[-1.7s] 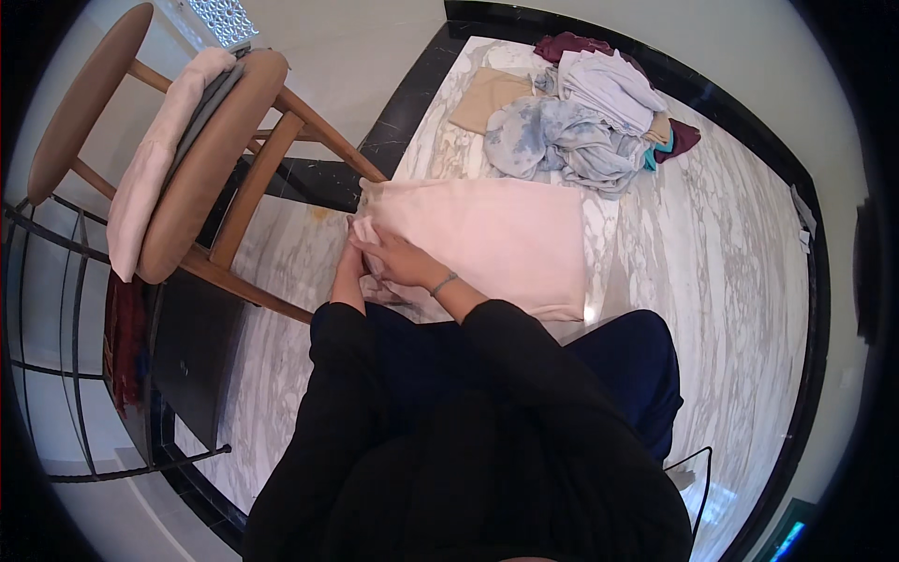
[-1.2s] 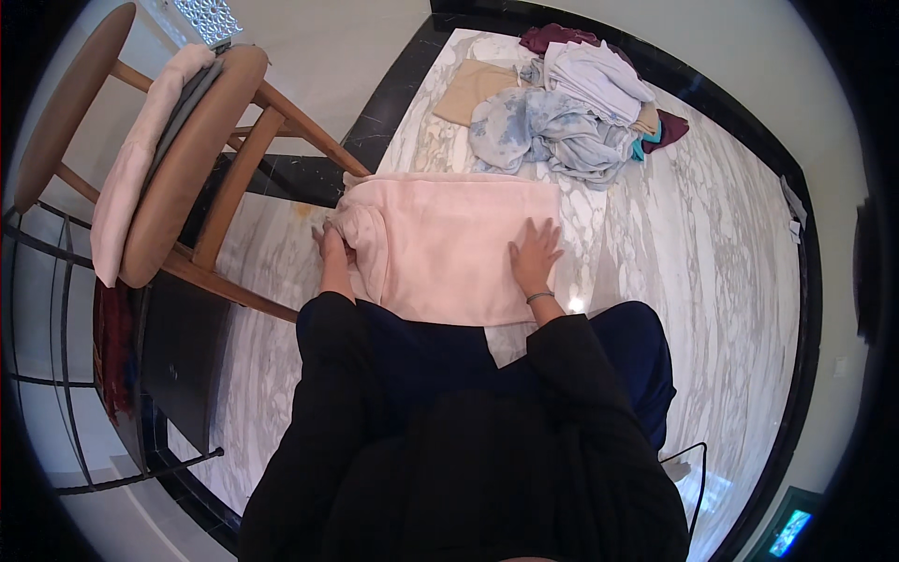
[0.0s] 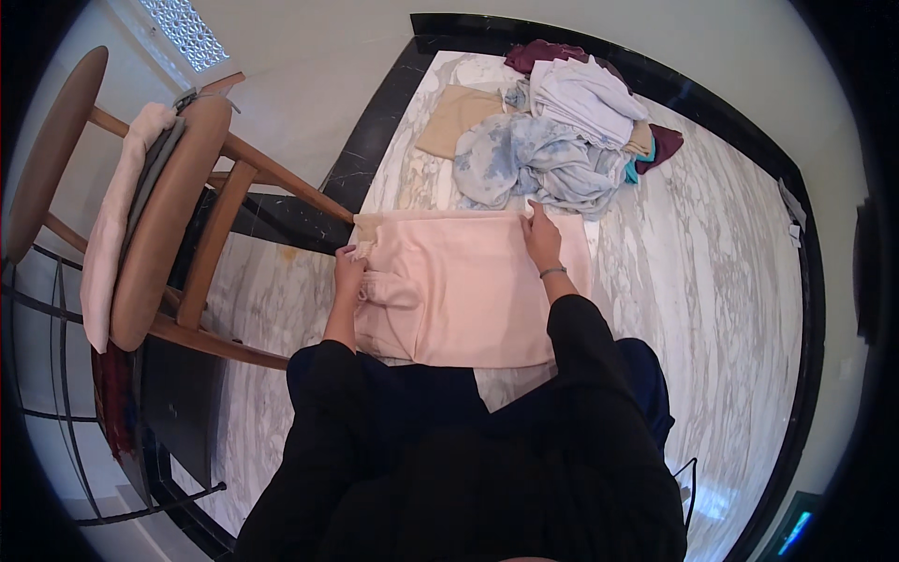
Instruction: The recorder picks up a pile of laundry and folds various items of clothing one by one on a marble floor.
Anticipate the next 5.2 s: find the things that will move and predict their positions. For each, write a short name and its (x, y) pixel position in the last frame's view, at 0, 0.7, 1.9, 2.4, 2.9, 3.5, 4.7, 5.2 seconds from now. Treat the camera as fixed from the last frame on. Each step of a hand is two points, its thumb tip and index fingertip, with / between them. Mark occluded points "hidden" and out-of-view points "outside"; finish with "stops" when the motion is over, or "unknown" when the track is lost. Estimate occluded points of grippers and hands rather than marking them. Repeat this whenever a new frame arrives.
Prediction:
light pink trousers: (464, 288) (469, 290) (477, 278) (483, 280) (483, 280) (492, 282) (464, 278) (466, 280)
blue and white floral garment: (537, 164) (538, 141) (551, 150) stops
left hand: (366, 264)/(354, 246) (376, 262)/(375, 245) (355, 268)/(359, 248) (477, 278)/(465, 251) (400, 274)/(379, 258) (406, 267)/(384, 259) (425, 273)/(407, 271) (416, 271)/(414, 266)
right hand: (522, 219)/(531, 206) (526, 182)/(524, 174) (570, 333)/(568, 321) (510, 288)/(522, 262) (580, 278)/(603, 265) (604, 292)/(607, 291) (451, 309)/(455, 278) (514, 278)/(526, 271)

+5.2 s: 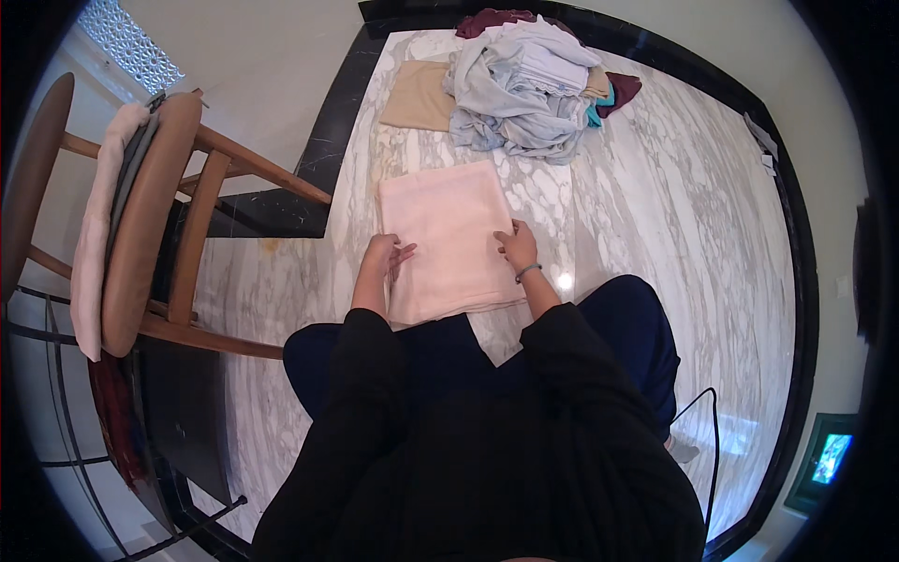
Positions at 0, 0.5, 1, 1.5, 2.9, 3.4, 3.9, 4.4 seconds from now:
light pink trousers: (448, 240) (450, 224) (464, 227) (453, 173) (463, 238) (473, 239) (385, 171) (62, 120)
left hand: (397, 240)/(395, 237) (392, 199)/(396, 200) (416, 237)/(406, 245) (391, 190)/(389, 186) (456, 235)/(446, 209) (437, 239)/(399, 236) (337, 124)/(359, 119) unknown
right hand: (495, 231)/(505, 224) (511, 188)/(505, 189) (517, 234)/(517, 234) (528, 197)/(523, 185) (480, 236)/(488, 209) (524, 226)/(529, 205) (518, 223)/(511, 217) (482, 217)/(475, 211)

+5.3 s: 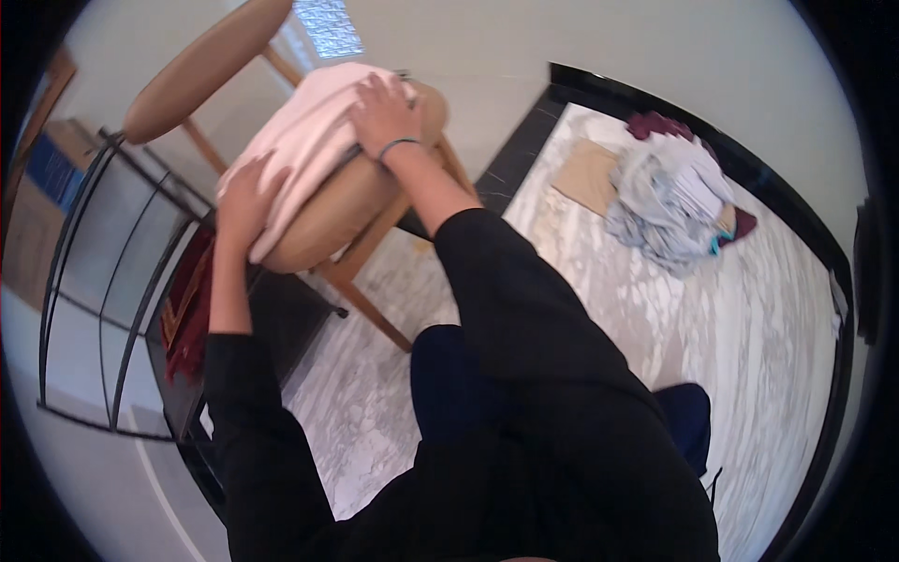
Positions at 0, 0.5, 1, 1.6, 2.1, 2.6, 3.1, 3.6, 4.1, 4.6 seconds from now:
blue and white floral garment: (657, 214) (657, 214) (654, 223) (619, 318) (614, 327) (603, 312) (619, 321) (626, 315) (565, 360) (563, 363)
left hand: (283, 175)/(267, 153) (494, 343)/(498, 322) (518, 345)/(513, 339) (516, 342)/(511, 335) (511, 343)/(505, 336) (511, 344)/(505, 337) (511, 344)/(505, 337) (515, 336)/(509, 321) (518, 346)/(512, 334) (522, 355)/(516, 342)
right hand: (351, 110)/(359, 86) (575, 231)/(592, 205) (640, 275)/(655, 263) (566, 351)/(574, 359) (640, 288)/(667, 285) (580, 331)/(591, 309) (618, 307)/(633, 299) (635, 307)/(623, 293) (583, 347)/(591, 316) (576, 335)/(576, 328)

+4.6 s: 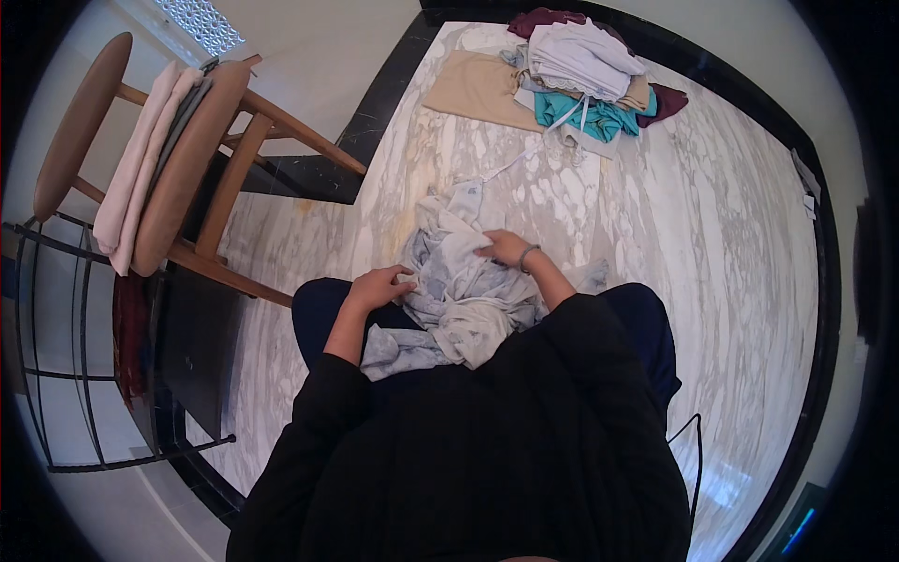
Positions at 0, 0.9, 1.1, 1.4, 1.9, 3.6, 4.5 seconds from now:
blue and white floral garment: (461, 288) (482, 253) (460, 207) (459, 203) (462, 222) (505, 205) (445, 108)
left hand: (414, 288)/(408, 276) (402, 260)/(403, 250) (333, 200)/(319, 179) (443, 219)/(439, 199) (430, 211)/(439, 202) (293, 218)/(288, 200) unknown
right hand: (476, 254)/(478, 245) (589, 153)/(584, 153) (597, 149)/(591, 148) (527, 173)/(521, 174) (484, 230)/(485, 216) (739, 90)/(714, 64) unknown

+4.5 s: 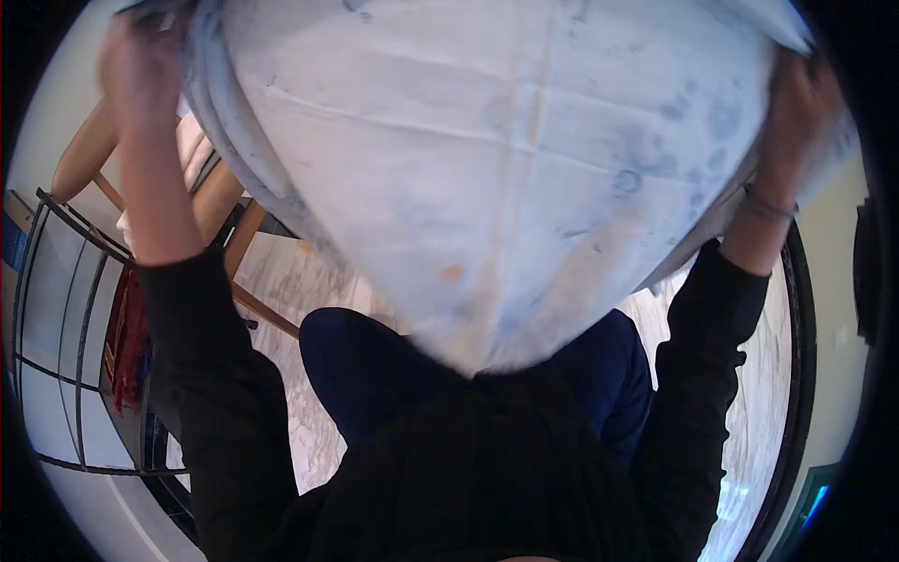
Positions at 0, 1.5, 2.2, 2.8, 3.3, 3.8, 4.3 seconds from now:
blue and white floral garment: (485, 162) (488, 293) (480, 262) (463, 300) (519, 189) (504, 306) (458, 324)
left hand: (131, 11)/outside (475, 239)/(480, 241) (257, 229)/(255, 206) (112, 319)/(108, 311) (89, 325)/(89, 305) (118, 342)/(117, 325) (153, 351)/(150, 337)

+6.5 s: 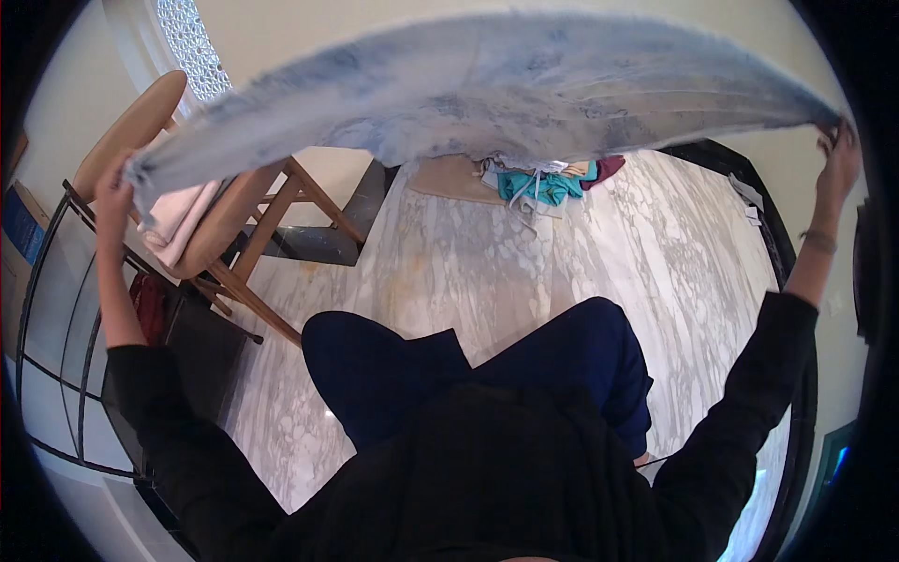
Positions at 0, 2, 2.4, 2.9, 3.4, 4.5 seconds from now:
blue and white floral garment: (485, 91) (472, 329) (494, 290) (512, 263) (511, 268) (432, 252)
left hand: (127, 176)/(131, 153) (119, 374)/(115, 339) (493, 278)/(483, 262) (503, 258)/(511, 239) (498, 251)/(506, 220) (202, 243)/(199, 235)
right hand: (835, 136)/(831, 125) (802, 257)/(806, 246) (522, 267)/(517, 244) (540, 264)/(534, 252) (517, 244)/(530, 233) (522, 292)/(522, 281)

